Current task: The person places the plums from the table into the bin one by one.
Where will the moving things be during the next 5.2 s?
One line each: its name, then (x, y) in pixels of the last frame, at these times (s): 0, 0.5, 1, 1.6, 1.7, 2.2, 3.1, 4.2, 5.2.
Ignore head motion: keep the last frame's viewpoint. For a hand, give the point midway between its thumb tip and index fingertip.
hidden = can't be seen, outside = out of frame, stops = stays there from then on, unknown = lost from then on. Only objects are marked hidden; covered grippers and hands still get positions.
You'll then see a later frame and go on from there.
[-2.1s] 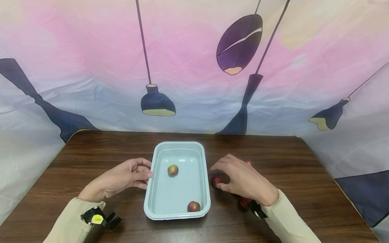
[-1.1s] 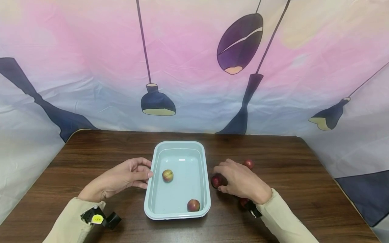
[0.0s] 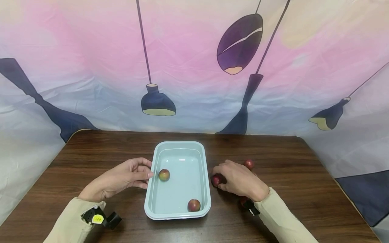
dark red plum: (217, 180) (218, 177) (218, 175) (219, 173) (219, 173) (219, 171) (214, 173) (203, 183) (162, 205)
right hand: (212, 183) (213, 180) (213, 178) (212, 175) (212, 175) (212, 172) (209, 176) (198, 187) (195, 190)

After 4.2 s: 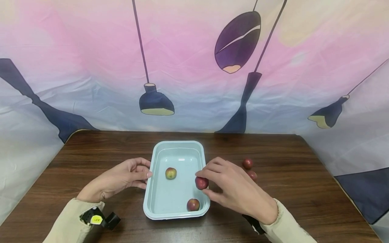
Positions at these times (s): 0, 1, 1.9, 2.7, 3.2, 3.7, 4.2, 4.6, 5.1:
dark red plum: (202, 182) (160, 205) stops
right hand: (197, 187) (194, 189) (209, 185) (226, 189) (231, 193) (236, 198) (238, 201) (239, 205) (238, 205)

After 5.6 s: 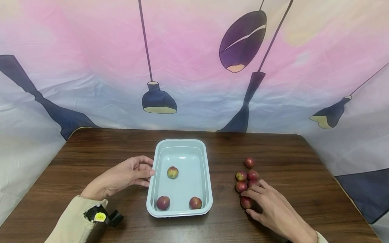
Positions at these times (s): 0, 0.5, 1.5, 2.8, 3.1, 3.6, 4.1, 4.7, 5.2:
dark red plum: (246, 202) (247, 201) (242, 194) (232, 186) (229, 185) (222, 185) (215, 185) (207, 188) (203, 191)
right hand: (239, 205) (239, 203) (236, 196) (224, 188) (221, 186) (214, 187) (208, 188) (200, 192) (196, 195)

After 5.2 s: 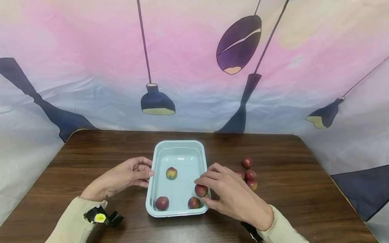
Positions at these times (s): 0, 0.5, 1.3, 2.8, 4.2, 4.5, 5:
dark red plum: (201, 190) (166, 164) stops
right hand: (194, 194) (194, 193) (206, 189) (228, 189) (236, 190) stops

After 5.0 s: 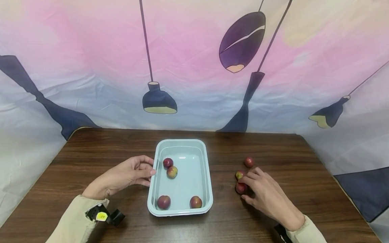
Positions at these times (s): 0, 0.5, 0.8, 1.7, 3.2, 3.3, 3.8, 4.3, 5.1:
red-orange plum: (241, 188) (241, 190) (242, 188) (240, 180) (222, 177) (221, 177) (215, 177) (208, 178) (200, 184)
right hand: (237, 191) (235, 192) (236, 190) (232, 183) (215, 179) (214, 178) (210, 179) (202, 180) (194, 187)

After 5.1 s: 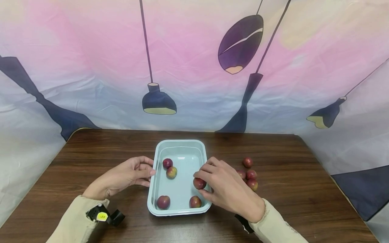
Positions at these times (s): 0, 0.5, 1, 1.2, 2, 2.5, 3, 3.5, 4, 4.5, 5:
red-orange plum: (200, 182) (189, 163) stops
right hand: (194, 187) (193, 187) (198, 185) (201, 184) (211, 181) (214, 176) (217, 171) (221, 168) (226, 164) (230, 162) (236, 160)

